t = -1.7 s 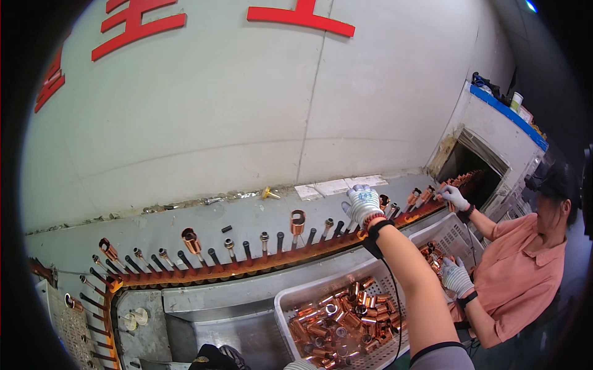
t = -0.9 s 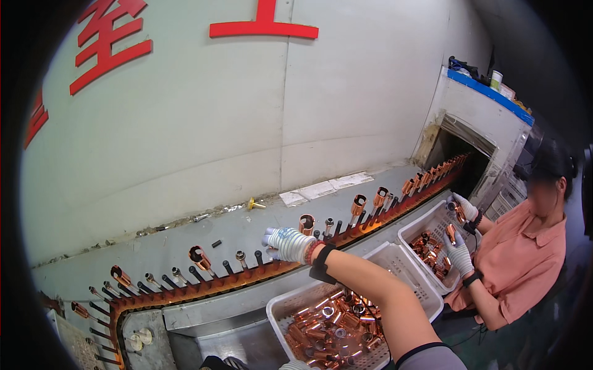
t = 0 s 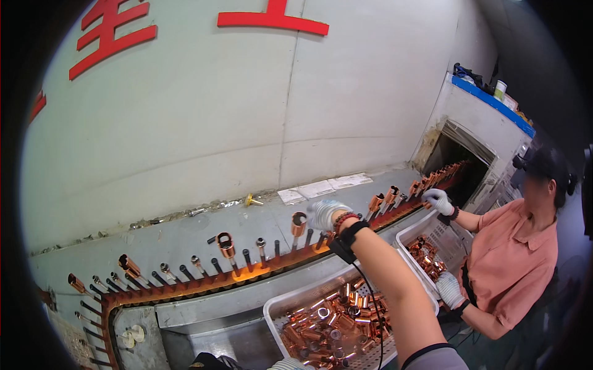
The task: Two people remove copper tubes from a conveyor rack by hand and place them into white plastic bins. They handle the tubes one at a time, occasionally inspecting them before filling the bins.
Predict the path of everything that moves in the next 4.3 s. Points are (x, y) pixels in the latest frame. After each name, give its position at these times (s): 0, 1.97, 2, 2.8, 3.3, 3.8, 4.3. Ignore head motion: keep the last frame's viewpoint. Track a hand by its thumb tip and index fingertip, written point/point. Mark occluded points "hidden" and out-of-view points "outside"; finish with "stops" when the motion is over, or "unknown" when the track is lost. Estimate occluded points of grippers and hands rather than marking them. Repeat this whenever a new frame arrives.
copper tube: hidden hidden hidden (346, 214) (346, 214) (303, 222) hidden
left hand: outside outside outside (273, 325)/(244, 285) (342, 286)/(326, 252) (314, 233)/(308, 217) (329, 305)/(336, 294)
right hand: (310, 230)/(305, 223) (299, 284)/(292, 262) (302, 273)/(299, 250) (270, 312)/(270, 296) (395, 326)/(391, 301) (422, 263)/(408, 247) (434, 300)/(429, 294)

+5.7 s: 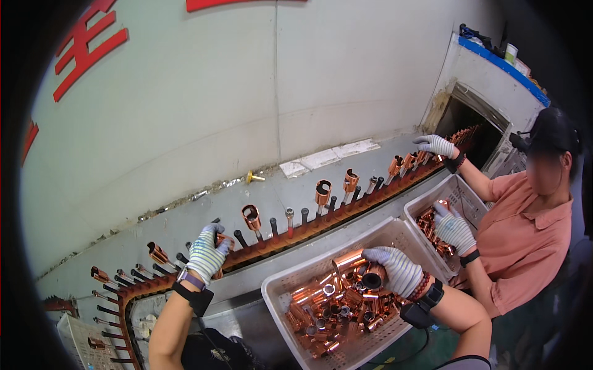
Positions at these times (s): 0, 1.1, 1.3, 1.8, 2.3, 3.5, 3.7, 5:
slotted copper tube: (349, 261) (390, 287) (363, 308) (249, 329) (179, 317) (215, 347) (226, 368) hidden
copper tube: (373, 277) (409, 306) (383, 306) hidden hidden hidden hidden hidden
copper tube: hidden hidden hidden hidden hidden (307, 211) (322, 266) hidden
left hand: (228, 244)/(223, 236) (297, 287)/(302, 278) (358, 355)/(356, 304) (260, 351)/(251, 309) (186, 337)/(181, 298) outside/(231, 341) outside/(238, 356) unknown
right hand: (367, 253)/(361, 258) (404, 281)/(396, 285) (389, 306)/(386, 284) (264, 237)/(267, 212) (251, 308)/(254, 301) (303, 220)/(307, 207) (314, 281)/(318, 264) (310, 331)/(307, 318)

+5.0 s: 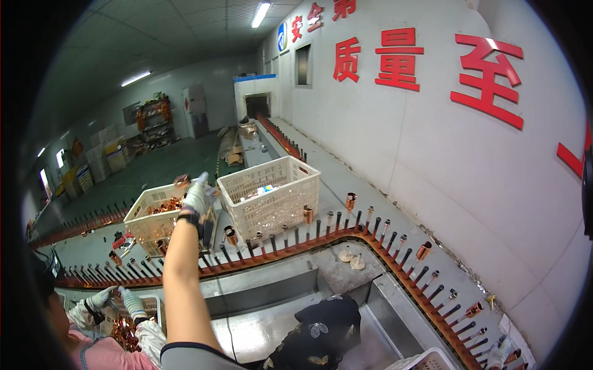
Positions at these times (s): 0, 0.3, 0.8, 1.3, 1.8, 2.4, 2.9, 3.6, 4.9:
left hand: (192, 170)/(197, 179) (417, 259)/(421, 250) (462, 337)/(467, 335) (470, 339)/(471, 340) (461, 336)/(462, 341) (457, 339)/(456, 343) (449, 338)/(451, 343) (458, 338)/(459, 339) (455, 325)/(458, 328)
right hand: (497, 330)/(500, 326) (499, 301)/(503, 296) (519, 290)/(526, 277) (504, 284)/(506, 281) (515, 302)/(522, 295) (506, 317)/(508, 312) (513, 338)/(521, 336) (505, 310)/(508, 308) (517, 312)/(522, 304)

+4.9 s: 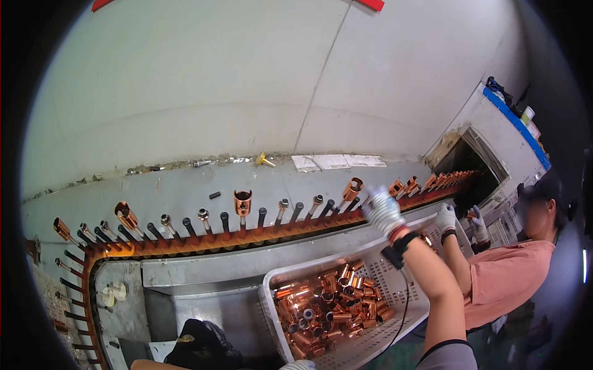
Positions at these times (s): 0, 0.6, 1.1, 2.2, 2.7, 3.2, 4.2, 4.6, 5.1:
copper tube: (353, 189) (369, 200) hidden hidden hidden hidden hidden hidden hidden
copper tube: hidden hidden hidden hidden hidden hidden (294, 188) (266, 183) (319, 258)
left hand: outside (343, 369)/(344, 363) outside/(375, 361) (383, 355)/(381, 341) (361, 304)/(353, 291) (316, 245)/(305, 221) (182, 173)/(179, 165) (299, 172)/(286, 151) (367, 260)/(359, 238)
right hand: (368, 208)/(365, 192) (362, 212)/(366, 202) (344, 320)/(342, 310) (419, 298)/(418, 295) (423, 294)/(422, 291) (428, 293)/(427, 290) (433, 288)/(433, 285) (434, 286)/(434, 283) (443, 290)/(442, 288)

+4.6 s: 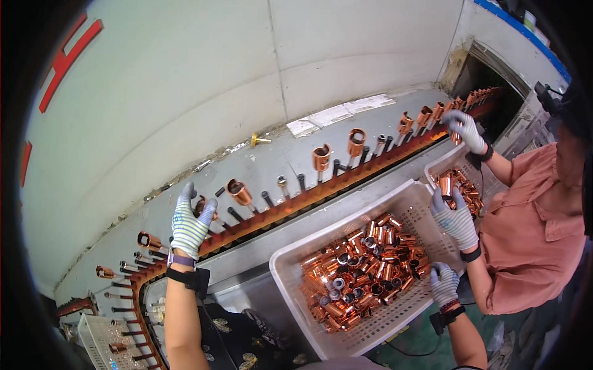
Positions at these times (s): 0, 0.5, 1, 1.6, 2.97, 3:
copper tube: (205, 208) (260, 271) hidden hidden hidden hidden
copper tube: (321, 157) (321, 157) (232, 211) (292, 262) hidden hidden
left hand: (207, 202)/(191, 185) (272, 287)/(262, 264) (237, 190)/(211, 173) (312, 223)/(320, 218) (242, 169)/(244, 158) (238, 167)/(242, 157)
right hand: (434, 270)/(435, 265) (445, 275)/(446, 271) (456, 272)/(456, 267) (452, 274)/(452, 269) (434, 269)/(435, 265) (433, 268)/(434, 264)

